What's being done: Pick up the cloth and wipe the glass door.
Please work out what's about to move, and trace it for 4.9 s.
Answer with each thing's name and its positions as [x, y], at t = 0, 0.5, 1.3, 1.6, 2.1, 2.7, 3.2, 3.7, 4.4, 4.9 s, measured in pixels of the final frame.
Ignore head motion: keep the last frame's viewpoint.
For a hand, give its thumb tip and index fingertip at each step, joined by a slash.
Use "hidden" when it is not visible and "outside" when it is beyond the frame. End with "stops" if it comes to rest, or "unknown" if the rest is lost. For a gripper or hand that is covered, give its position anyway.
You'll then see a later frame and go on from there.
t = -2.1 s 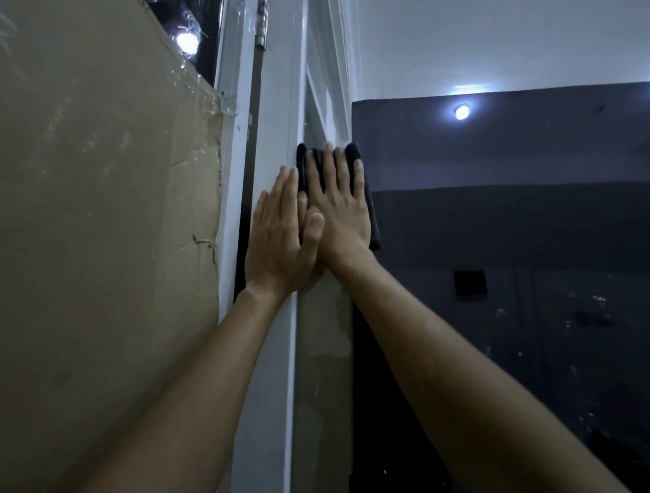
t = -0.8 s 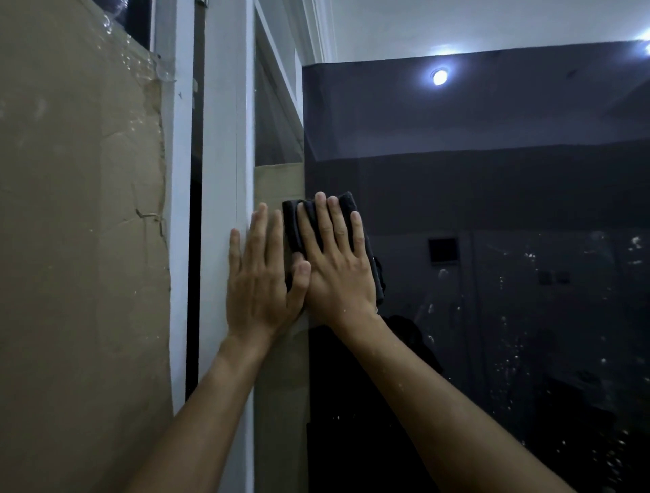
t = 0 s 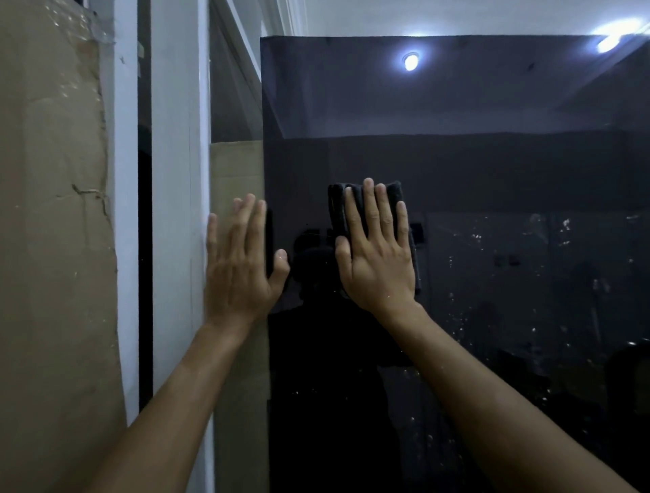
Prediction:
dark gray cloth: [373, 232] [406, 234] [469, 232] [513, 232] [571, 231] [644, 235] outside outside outside outside
left hand: [277, 245]/[256, 200] [344, 258]/[327, 216] [440, 256]/[411, 218] [436, 257]/[411, 217] [492, 256]/[464, 217] [515, 262]/[492, 222] [520, 261]/[494, 220] [528, 293]/[505, 250] [500, 313]/[473, 271] [494, 321]/[469, 276]
right hand: [346, 235]/[358, 189] [381, 238]/[392, 193] [443, 234]/[456, 191] [487, 234]/[502, 188] [545, 231]/[563, 187] [617, 234]/[633, 192] outside outside outside outside

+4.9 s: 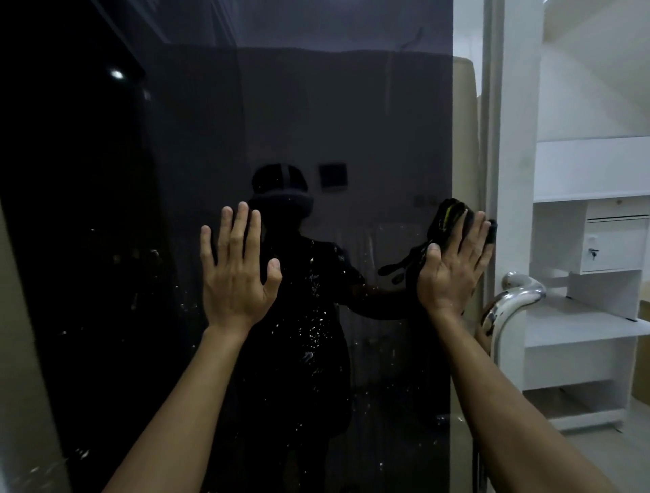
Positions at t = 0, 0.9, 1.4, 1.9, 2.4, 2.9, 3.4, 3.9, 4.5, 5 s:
dark gray cloth: [457, 249] [308, 248] [305, 248] [294, 250] [174, 252] [153, 256] [148, 257] [45, 263] [9, 291] [36, 358]
left hand: [270, 253]/[247, 211] [273, 257]/[254, 215] [147, 258]/[117, 220] [101, 268]/[68, 227] [96, 266]/[72, 226] [86, 268]/[78, 228] outside outside outside outside
right hand: [437, 247]/[471, 214] [282, 253]/[293, 210] [282, 254]/[294, 208] [269, 250]/[287, 207] [146, 259]/[155, 210] [123, 263]/[134, 215] [123, 261]/[133, 213] [14, 268]/[23, 215] outside outside

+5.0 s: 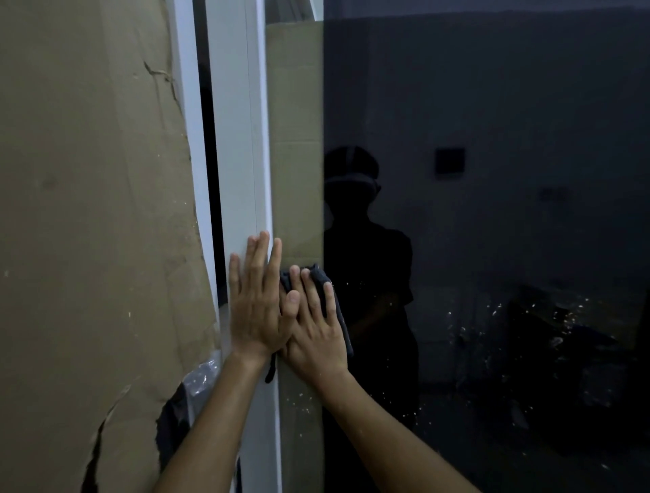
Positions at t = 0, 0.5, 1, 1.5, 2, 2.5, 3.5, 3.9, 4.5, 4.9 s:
dark gray cloth: [313, 303] [401, 291] [420, 290] [514, 297] [549, 299] [599, 303] outside outside outside outside
left hand: [293, 280]/[273, 238] [284, 273]/[270, 239] [388, 291]/[373, 250] [387, 290]/[371, 250] [478, 306]/[454, 266] [494, 308]/[478, 270] [581, 325]/[574, 285] [589, 326]/[574, 286] [555, 375]/[548, 335] [555, 374]/[551, 334]
right hand: [278, 316]/[286, 277] [373, 299]/[386, 260] [395, 297]/[408, 259] [484, 303]/[504, 266] [517, 305]/[536, 268] [565, 308]/[582, 271] outside outside outside outside

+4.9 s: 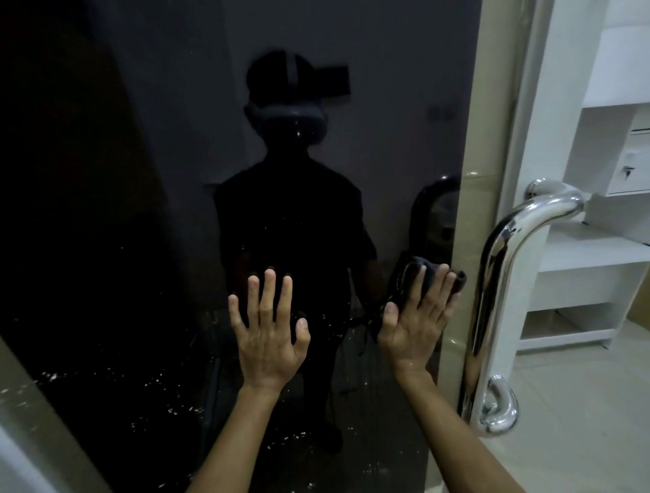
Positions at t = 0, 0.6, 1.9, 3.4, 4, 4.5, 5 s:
dark gray cloth: [427, 293] [372, 294] [265, 250] [66, 290] outside [28, 361] [52, 364]
left hand: [300, 313]/[281, 274] [301, 317]/[283, 275] [174, 296]/[144, 256] outside outside outside outside
right hand: [399, 294]/[430, 265] [341, 301]/[370, 266] [232, 261]/[250, 215] [37, 301]/[40, 252] outside outside [30, 379]/[17, 340]

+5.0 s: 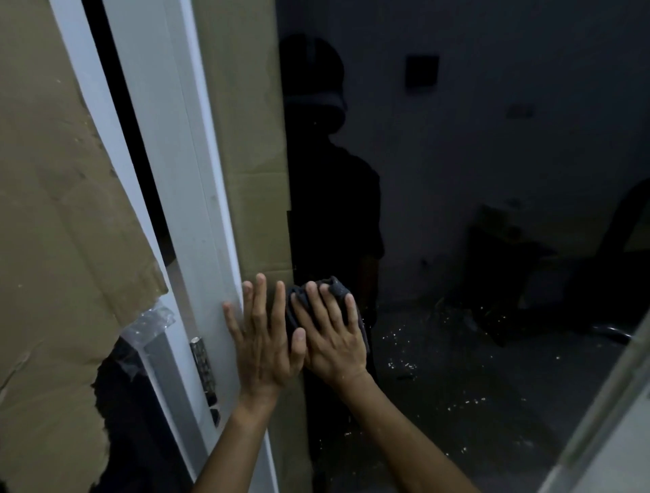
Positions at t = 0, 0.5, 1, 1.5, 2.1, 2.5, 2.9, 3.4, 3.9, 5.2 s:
dark gray cloth: [325, 311] [416, 305] [427, 304] [535, 300] [544, 303] [634, 309] outside outside outside [631, 351]
left hand: [300, 320]/[277, 277] [303, 313]/[271, 278] [397, 316]/[379, 277] [396, 314]/[378, 277] [490, 317]/[484, 280] [489, 316]/[488, 280] [531, 331]/[533, 293] [521, 347]/[527, 313] [523, 341]/[524, 311] [527, 342]/[533, 316]
right hand: [299, 323]/[301, 287] [388, 317]/[406, 281] [401, 317]/[415, 280] [502, 310]/[525, 276] [517, 315]/[535, 280] [600, 315]/[625, 285] outside [629, 337]/outside [633, 339]/outside [603, 343]/[641, 323]

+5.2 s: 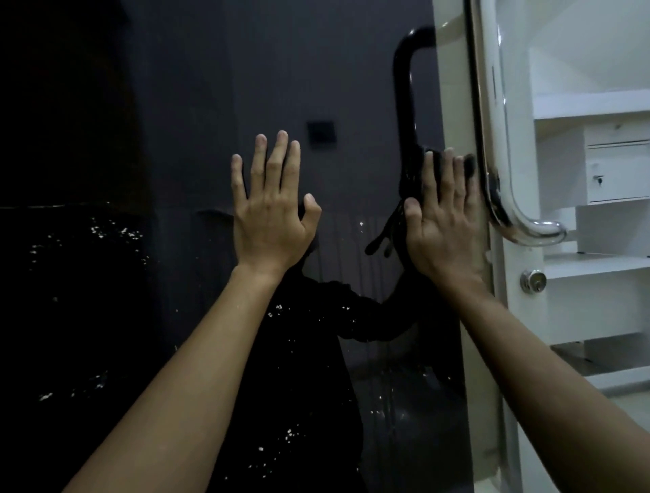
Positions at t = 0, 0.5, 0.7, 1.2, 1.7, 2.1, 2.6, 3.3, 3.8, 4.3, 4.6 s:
dark gray cloth: [447, 198] [350, 198] [330, 197] [318, 200] [317, 200] [265, 208] [197, 220] [58, 242] outside outside outside
left hand: [303, 191]/[286, 141] [265, 205]/[245, 155] [222, 213]/[195, 164] [192, 234]/[162, 189] [190, 235]/[164, 190] [185, 233]/[167, 192] [47, 250]/[24, 205] outside outside outside outside
right hand: [414, 198]/[437, 155] [323, 208]/[342, 161] [302, 208]/[320, 160] [289, 208]/[308, 158] [288, 207]/[306, 157] [235, 216]/[254, 165] [159, 226]/[180, 172] [13, 249]/[32, 191] outside outside outside

